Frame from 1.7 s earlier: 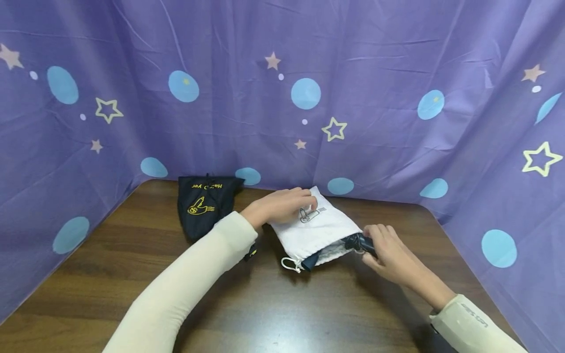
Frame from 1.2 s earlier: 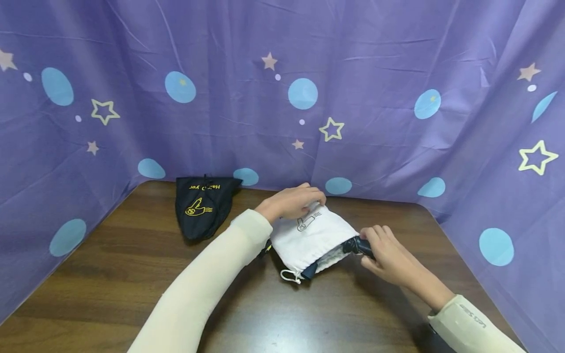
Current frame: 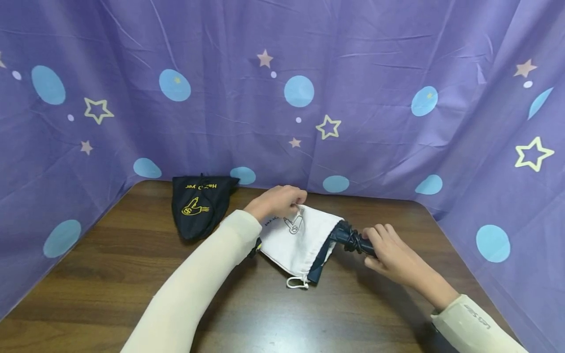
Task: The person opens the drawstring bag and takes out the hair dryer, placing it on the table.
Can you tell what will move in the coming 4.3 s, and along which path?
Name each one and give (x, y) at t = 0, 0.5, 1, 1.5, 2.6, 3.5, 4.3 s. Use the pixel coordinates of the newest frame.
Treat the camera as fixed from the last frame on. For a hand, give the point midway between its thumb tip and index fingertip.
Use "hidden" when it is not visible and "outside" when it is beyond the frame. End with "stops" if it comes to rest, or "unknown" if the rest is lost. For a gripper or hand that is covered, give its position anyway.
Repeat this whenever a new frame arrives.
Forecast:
white drawstring bag: (298, 241) (298, 242) (292, 239) (286, 238) stops
dark teal hair dryer: (341, 234) (340, 234) (342, 235) (347, 230) (385, 212) (407, 204) (408, 207)
left hand: (290, 206) (296, 211) (290, 208) (282, 208) (284, 214) stops
right hand: (360, 247) (360, 246) (367, 247) (374, 244) (410, 231) (419, 221) (418, 226)

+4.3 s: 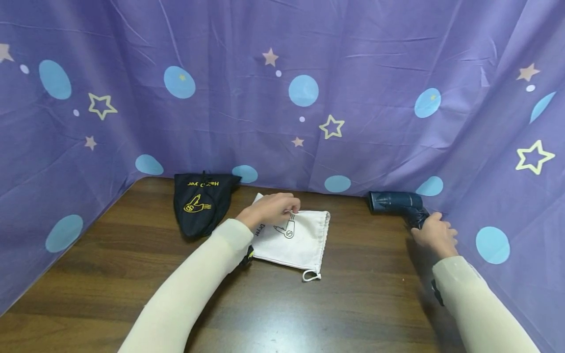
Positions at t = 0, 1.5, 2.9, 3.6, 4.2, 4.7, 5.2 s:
white drawstring bag: (290, 236) (291, 237) (291, 240) (291, 239) (297, 235) (300, 233) (306, 234)
left hand: (285, 214) (286, 215) (290, 216) (286, 243) (267, 258) (259, 253) (266, 250)
right hand: (419, 226) (388, 219) (315, 215) (318, 219) (324, 221) (324, 223) (329, 228)

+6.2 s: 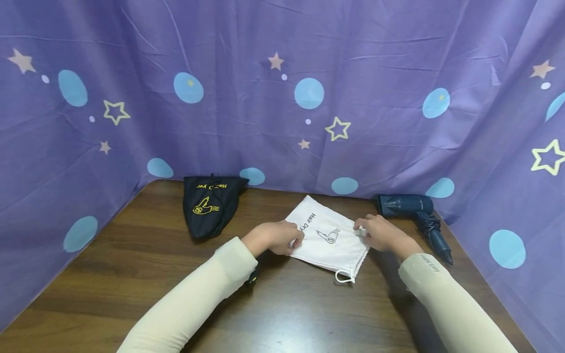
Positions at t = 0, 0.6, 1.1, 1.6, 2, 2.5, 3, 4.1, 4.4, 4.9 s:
white drawstring bag: (328, 236) (339, 236) (348, 235) (357, 235) (360, 234) stops
left hand: (285, 249) (297, 245) (306, 247) (315, 246) (321, 245) (328, 244) (319, 238) (231, 204) (222, 204) (217, 204)
right hand: (352, 233) (365, 234) (374, 233) (381, 233) (384, 232) stops

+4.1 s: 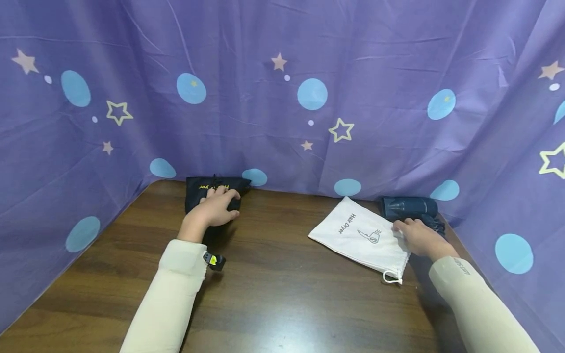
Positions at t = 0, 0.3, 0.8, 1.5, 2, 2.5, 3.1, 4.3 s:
black drawstring bag with yellow print: (213, 202) (213, 204) (214, 205) (214, 205) (214, 205) (215, 205) (223, 207) (234, 211)
left hand: (233, 205) (224, 205) (219, 205) unknown

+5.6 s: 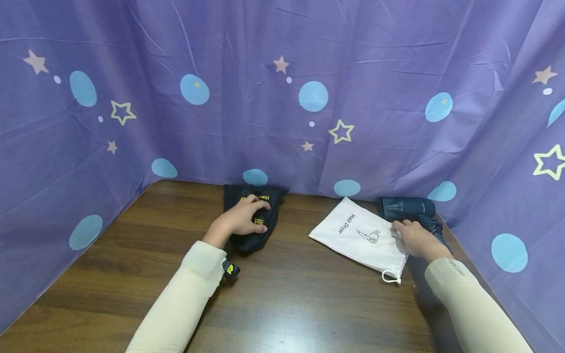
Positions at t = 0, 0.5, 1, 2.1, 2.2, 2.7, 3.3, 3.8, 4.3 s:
black drawstring bag with yellow print: (252, 215) (262, 218) (269, 223) (285, 231) (286, 232) stops
left hand: (262, 218) (272, 221) (281, 225) (298, 234) (300, 235) (302, 236) (301, 234) (297, 235) (282, 242)
right hand: (391, 236) (391, 236) (391, 237) (391, 236) (391, 236) (389, 237) (383, 227) (347, 232) (316, 240)

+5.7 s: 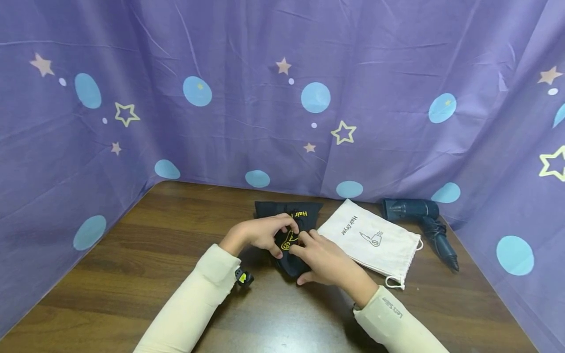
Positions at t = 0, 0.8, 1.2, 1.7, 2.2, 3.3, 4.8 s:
black drawstring bag with yellow print: (290, 235) (288, 235) (290, 235) (290, 227) (295, 219) stops
left hand: (283, 245) (282, 245) (283, 244) (275, 237) (283, 235) (287, 213) (288, 207)
right hand: (288, 269) (296, 264) (299, 266) (296, 248) (303, 234) (302, 218) (311, 213)

